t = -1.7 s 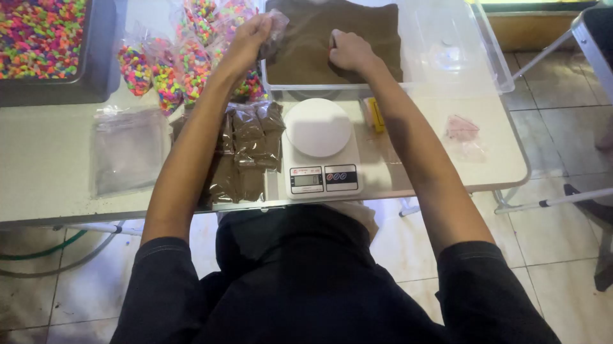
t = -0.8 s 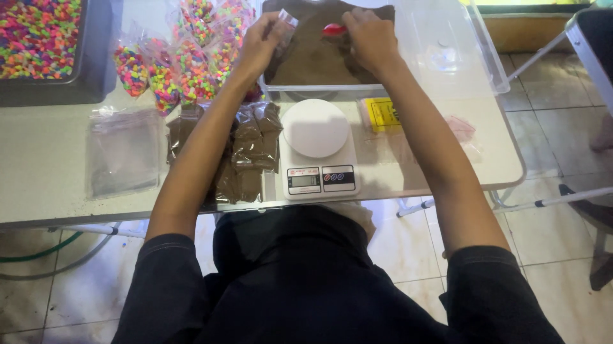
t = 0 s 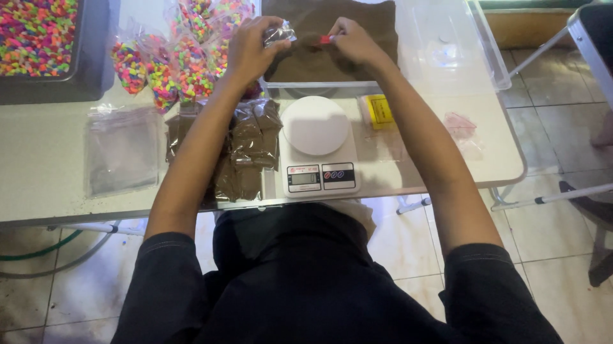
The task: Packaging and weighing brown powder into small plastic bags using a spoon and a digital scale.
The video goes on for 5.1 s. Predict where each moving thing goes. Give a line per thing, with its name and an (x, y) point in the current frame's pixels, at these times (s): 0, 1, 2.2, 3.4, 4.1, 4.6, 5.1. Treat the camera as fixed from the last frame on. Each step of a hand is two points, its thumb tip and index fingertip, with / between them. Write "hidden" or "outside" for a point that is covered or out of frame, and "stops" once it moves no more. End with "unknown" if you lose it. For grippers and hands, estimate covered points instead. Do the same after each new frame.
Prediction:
red plastic measuring spoon: (324, 40) (297, 16) (322, 137) (316, 99) (320, 86) (332, 79) (331, 81)
small clear zip bag for brown powder: (279, 36) (287, 33) (315, 147) (308, 110) (308, 102) (309, 112) (315, 107)
left hand: (291, 42)/(281, 24) (277, 15)/(297, 27) (324, 172)/(319, 129) (324, 126)/(313, 94) (318, 98)/(321, 91) (311, 103)/(319, 103) (301, 99)/(316, 84)
right hand: (333, 40)/(332, 39) (319, 18)/(311, 11) (321, 134)/(322, 134) (315, 96)/(319, 100) (319, 81)/(320, 82) (338, 61)/(331, 70) (333, 67)/(328, 72)

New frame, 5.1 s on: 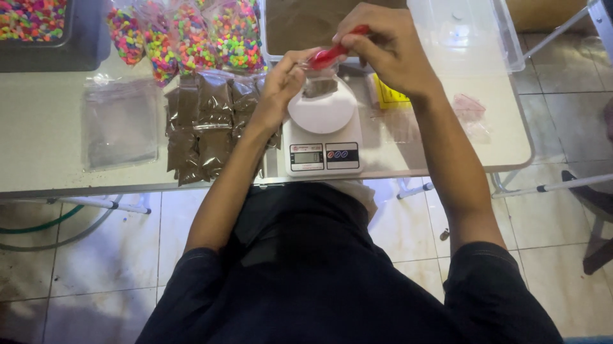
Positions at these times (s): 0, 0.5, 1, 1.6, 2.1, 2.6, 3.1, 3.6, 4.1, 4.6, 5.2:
red plastic measuring spoon: (337, 50) (333, 56) (322, 75) (326, 71) (367, 48) (357, 60) (360, 39) (345, 41) (356, 37) (326, 40) (356, 16)
small clear zip bag for brown powder: (319, 79) (312, 81) (308, 81) (308, 83) (314, 87) (312, 86) (308, 83) stops
left hand: (304, 70)/(321, 55) (318, 89)/(306, 63) (320, 87)/(304, 61) (313, 77)/(298, 53) (311, 74)/(315, 55) (337, 99)/(308, 56) (333, 82)/(315, 63) (326, 87)/(310, 51) (327, 87)/(309, 55) (326, 86)/(301, 49) (326, 84)/(307, 55)
right hand: (340, 35)/(334, 41) (341, 43)/(337, 48) (337, 86)/(332, 82) (336, 80)/(335, 75) (388, 32)/(380, 37) (378, 55)/(369, 52) (372, 38)/(366, 29) (360, 42)/(356, 32) (368, 35)/(368, 28) (335, 39)/(334, 36) (371, 20)/(366, 20)

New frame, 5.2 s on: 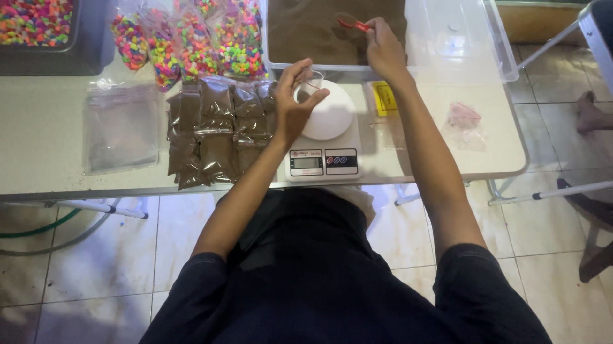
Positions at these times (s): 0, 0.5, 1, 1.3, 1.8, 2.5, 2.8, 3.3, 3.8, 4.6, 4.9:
red plastic measuring spoon: (356, 25) (354, 30) (332, 63) (322, 66) (358, 33) (336, 44) (336, 44) (355, 26) (354, 24) (357, 28) (352, 33)
right hand: (371, 29)/(367, 29) (372, 31)/(364, 30) (349, 61)/(344, 53) (337, 70)/(334, 54) (375, 31)/(371, 23) (345, 40)/(345, 40) (346, 39)/(344, 41) (369, 28)/(363, 32) (369, 29)/(362, 32) (370, 33)/(370, 39) (365, 36)/(364, 41)

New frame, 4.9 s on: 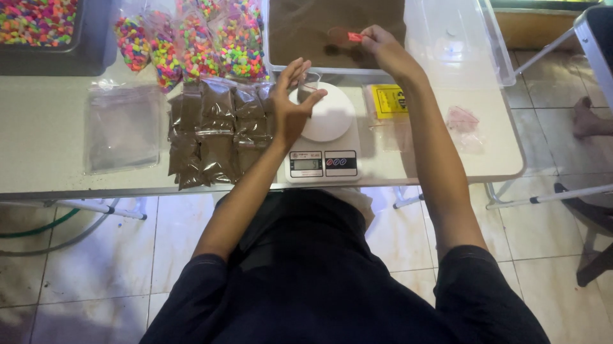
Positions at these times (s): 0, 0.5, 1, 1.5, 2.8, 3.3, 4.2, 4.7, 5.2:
red plastic measuring spoon: (351, 37) (331, 57) (325, 59) (324, 60) hidden (418, 66) (418, 66) (418, 66) (385, 45)
small clear zip bag for brown powder: (307, 89) (307, 90) (306, 90) (306, 90) (273, 111) (282, 139) (293, 117) (310, 101) (308, 101)
left hand: (326, 91)/(302, 60) (327, 93)/(302, 59) (327, 92)/(300, 58) (325, 92)/(300, 59) (249, 106)/(250, 78) (261, 135)/(270, 108) (305, 120)/(288, 88) (328, 107)/(316, 77) (325, 108)/(313, 77)
right hand: (364, 40)/(363, 45) (346, 49)/(344, 52) (340, 56)/(339, 45) (340, 53)/(336, 44) (410, 62)/(411, 61) (309, 146)/(304, 117) (346, 112)/(350, 93) (409, 50)/(427, 50) (404, 46)/(399, 38)

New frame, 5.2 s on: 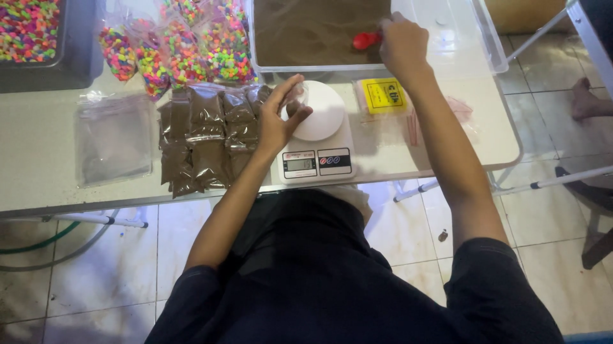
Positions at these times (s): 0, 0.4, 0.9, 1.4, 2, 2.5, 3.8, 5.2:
red plastic measuring spoon: (370, 39) (332, 49) (312, 49) (342, 18) (347, 29) (321, 61) (307, 68) (353, 55)
left hand: (312, 107)/(299, 77) (314, 106)/(294, 74) (315, 107)/(298, 76) (316, 109)/(298, 76) (316, 102)/(297, 70) (318, 99)/(285, 63) (315, 98)/(285, 62) (311, 103)/(313, 82)
right hand: (390, 39)/(385, 31) (340, 45)/(344, 42) (314, 48)/(319, 45) (352, 21)/(349, 23) (354, 29)/(351, 31) (331, 59)/(331, 57) (328, 67)/(322, 55) (358, 48)/(357, 51)

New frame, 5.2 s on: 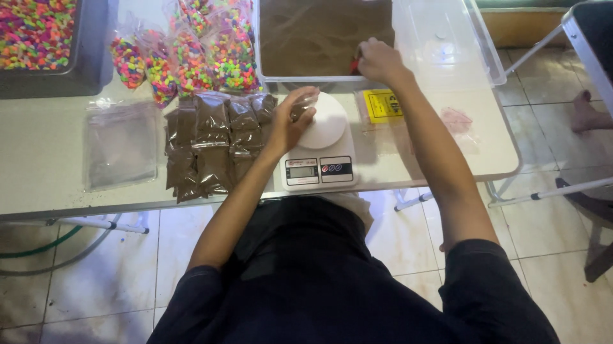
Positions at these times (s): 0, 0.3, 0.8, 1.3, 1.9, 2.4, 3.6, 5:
red plastic measuring spoon: (355, 64) (330, 48) (358, 31) (340, 46) (332, 49) (342, 42) (329, 72) (364, 46)
small clear zip bag for brown powder: (303, 107) (306, 106) (304, 103) (303, 105) (303, 103) (308, 101) (300, 98) (300, 94)
left hand: (314, 110)/(317, 89) (311, 102)/(318, 88) (315, 105)/(312, 81) (315, 103)/(316, 86) (312, 101)/(316, 85) (316, 105)/(316, 81) (320, 104)/(303, 76) (313, 108)/(301, 69)
right hand: (360, 58)/(359, 60) (339, 45)/(331, 46) (372, 38)/(363, 18) (349, 46)/(347, 36) (342, 45)/(339, 43) (354, 44)/(348, 47) (344, 66)/(337, 68) (375, 50)/(371, 45)

